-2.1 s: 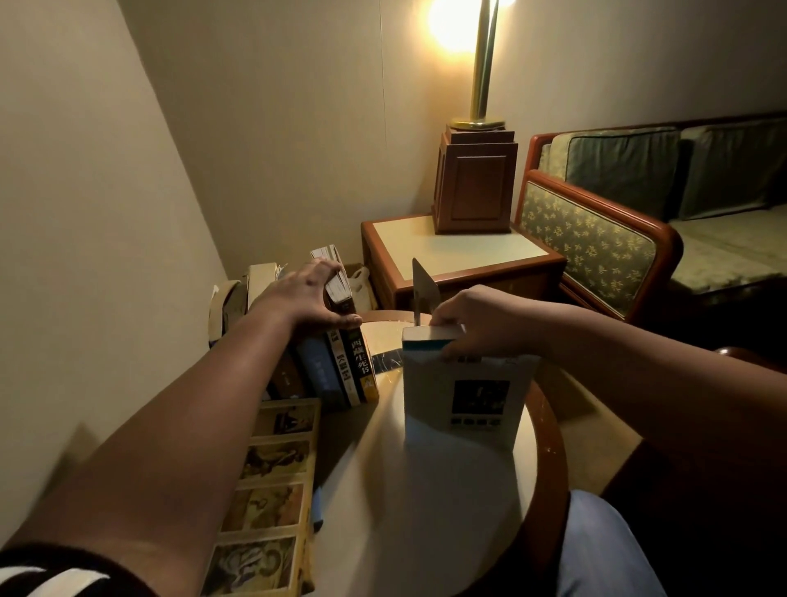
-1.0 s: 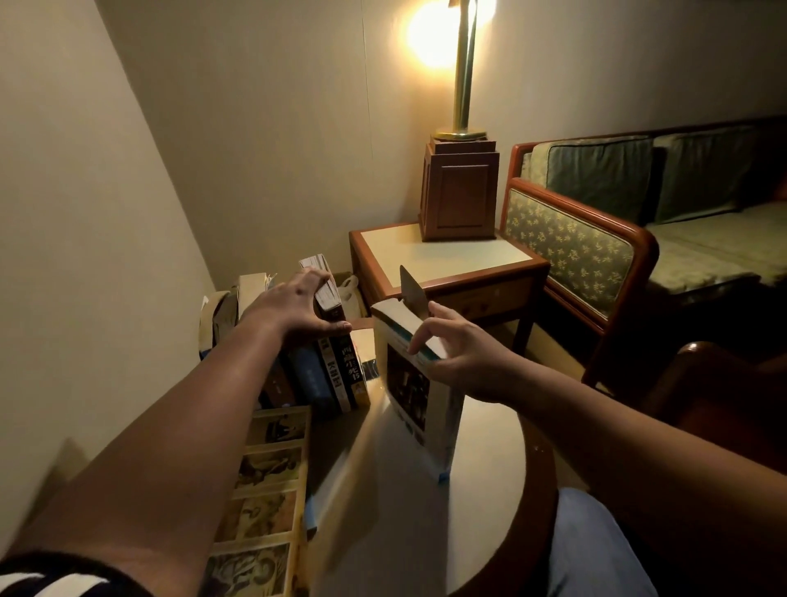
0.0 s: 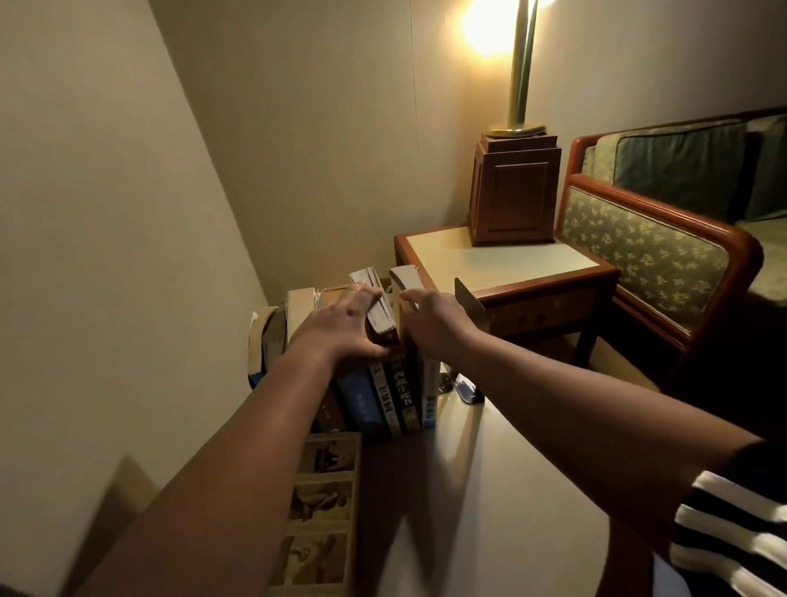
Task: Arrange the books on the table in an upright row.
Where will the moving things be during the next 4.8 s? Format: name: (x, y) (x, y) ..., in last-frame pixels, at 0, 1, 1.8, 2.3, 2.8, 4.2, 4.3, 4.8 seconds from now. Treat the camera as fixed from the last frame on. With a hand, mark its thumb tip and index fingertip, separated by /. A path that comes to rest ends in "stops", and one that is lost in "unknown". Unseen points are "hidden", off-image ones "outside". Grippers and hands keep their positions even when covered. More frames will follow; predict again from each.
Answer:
white book with blue trim: (421, 351) (403, 349) (404, 349) (408, 367) stops
yellow book with four cover pictures: (317, 517) (317, 517) (317, 517) (317, 517) (290, 548) (414, 554) (447, 530) (529, 418)
left hand: (385, 353)/(379, 287) (398, 348)/(384, 301) (409, 349)/(403, 303) (384, 352)/(399, 297) stops
right hand: (411, 311)/(400, 289) (418, 360)/(400, 358) (408, 357)/(392, 352) (418, 444)/(412, 436) (337, 481)/(345, 441) (481, 468)/(460, 445) (511, 454)/(492, 430) (561, 362)/(540, 339)

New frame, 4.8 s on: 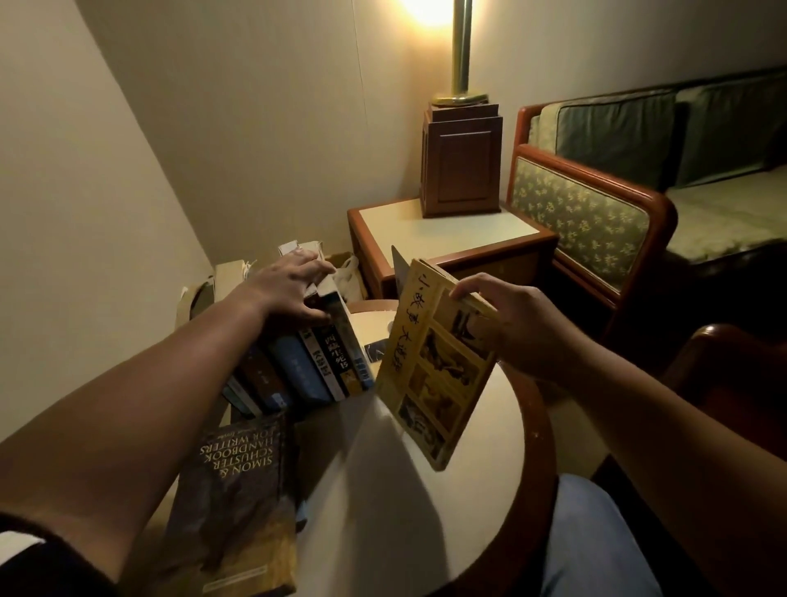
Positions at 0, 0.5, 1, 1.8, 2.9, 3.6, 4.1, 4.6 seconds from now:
yellow book with four cover pictures: (437, 363) (420, 362) (404, 334) (354, 302) (354, 313) (358, 319) stops
right hand: (472, 313)/(453, 293) (434, 336)/(416, 305) (407, 299)/(383, 277) (331, 253)/(332, 234) (368, 325)/(347, 333) (311, 432)/(314, 415) (267, 450)/(283, 407) (300, 465)/(324, 422)

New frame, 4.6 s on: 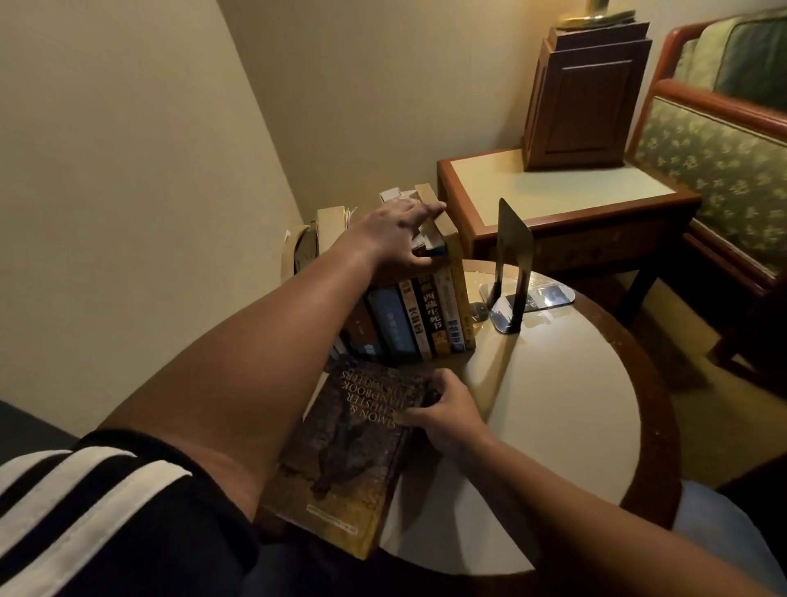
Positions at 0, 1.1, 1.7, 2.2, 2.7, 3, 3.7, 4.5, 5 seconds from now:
dark Simon & Schuster handbook: (349, 453) (540, 392) (576, 360) (546, 347) (503, 301) (492, 280) (482, 272) (475, 267) (486, 280)
left hand: (436, 259)/(441, 198) (438, 261)/(441, 198) (431, 261)/(441, 199) (435, 261)/(441, 198) (436, 261)/(441, 198) (435, 262)/(442, 198) (436, 260)/(442, 198) (448, 251)/(443, 204) (499, 251)/(489, 217)
right hand: (392, 418)/(415, 379) (588, 349)/(574, 313) (590, 335)/(574, 288) (535, 319)/(512, 281) (494, 267)/(477, 238) (477, 236)/(470, 219) (486, 238)/(477, 239) (480, 277)/(471, 271) (495, 305)/(487, 295)

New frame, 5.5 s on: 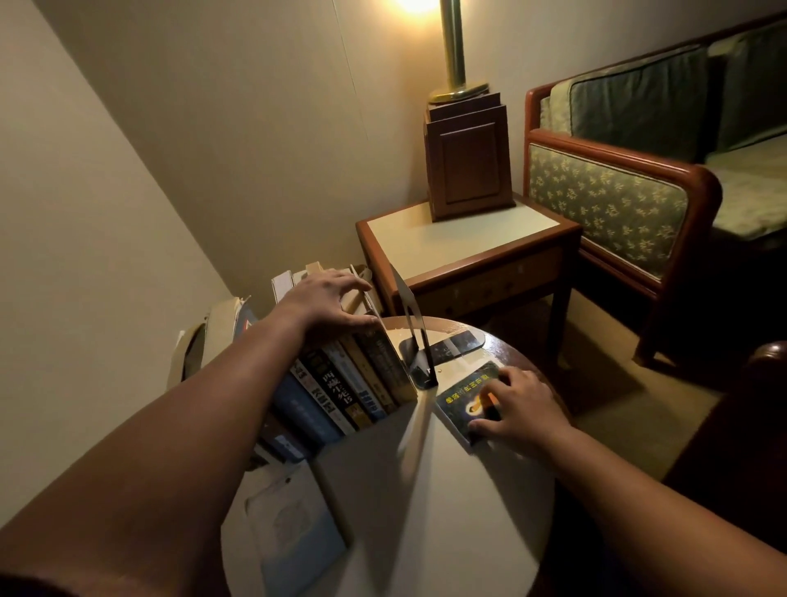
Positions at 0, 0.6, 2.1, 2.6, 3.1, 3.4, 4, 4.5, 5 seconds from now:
small dark green book with orange figure: (475, 402) (495, 403) (410, 364) (405, 361) (409, 366) hidden hidden hidden hidden
thin white and light blue booklet: (295, 527) (295, 527) (295, 527) (295, 527) (295, 527) (296, 528) (381, 491) (492, 437) (506, 435)
right hand: (467, 424)/(480, 391) (499, 413)/(505, 378) (404, 386)/(398, 339) (380, 384)/(386, 352) (411, 446)/(408, 403) (314, 505)/(309, 465) (398, 515)/(386, 460) (504, 435)/(497, 410) (500, 432)/(508, 377)

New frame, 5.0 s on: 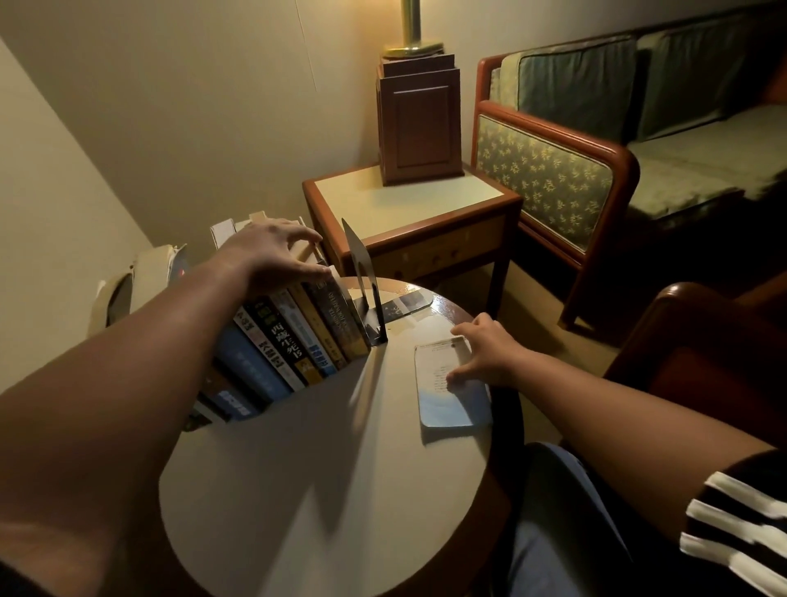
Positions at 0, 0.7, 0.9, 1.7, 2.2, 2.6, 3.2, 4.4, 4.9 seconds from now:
thin white and light blue booklet: (450, 384) (459, 336) (451, 344) (364, 240) (350, 268) (354, 291) (353, 303) (347, 284) (347, 284)
left hand: (331, 267)/(322, 237) (329, 269)/(320, 236) (327, 268)/(320, 236) (329, 270)/(321, 236) (329, 269)/(321, 233) (327, 268)/(319, 233) (326, 269)/(320, 235) (291, 376)/(309, 321) (258, 405)/(281, 357)
right hand: (445, 380)/(454, 331) (476, 316)/(471, 297) (476, 338)/(461, 323) (377, 264)/(371, 229) (350, 281)/(349, 242) (356, 288)/(362, 279) (340, 336)/(354, 310) (356, 372)/(371, 331) (315, 349)/(354, 299)

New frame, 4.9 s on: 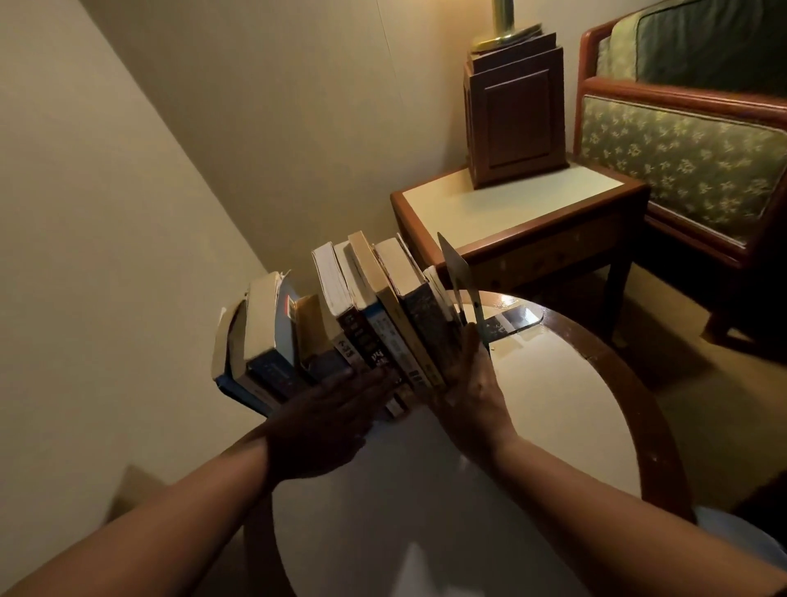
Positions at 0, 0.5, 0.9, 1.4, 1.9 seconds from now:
left hand: (361, 432)/(381, 384) (348, 407)/(378, 373) (339, 423)/(378, 394) (345, 435)/(390, 398) (366, 406)/(395, 370)
right hand: (416, 377)/(457, 321) (427, 363)/(462, 322) (406, 375)/(440, 314) (413, 367)/(448, 316) (449, 338)/(445, 326)

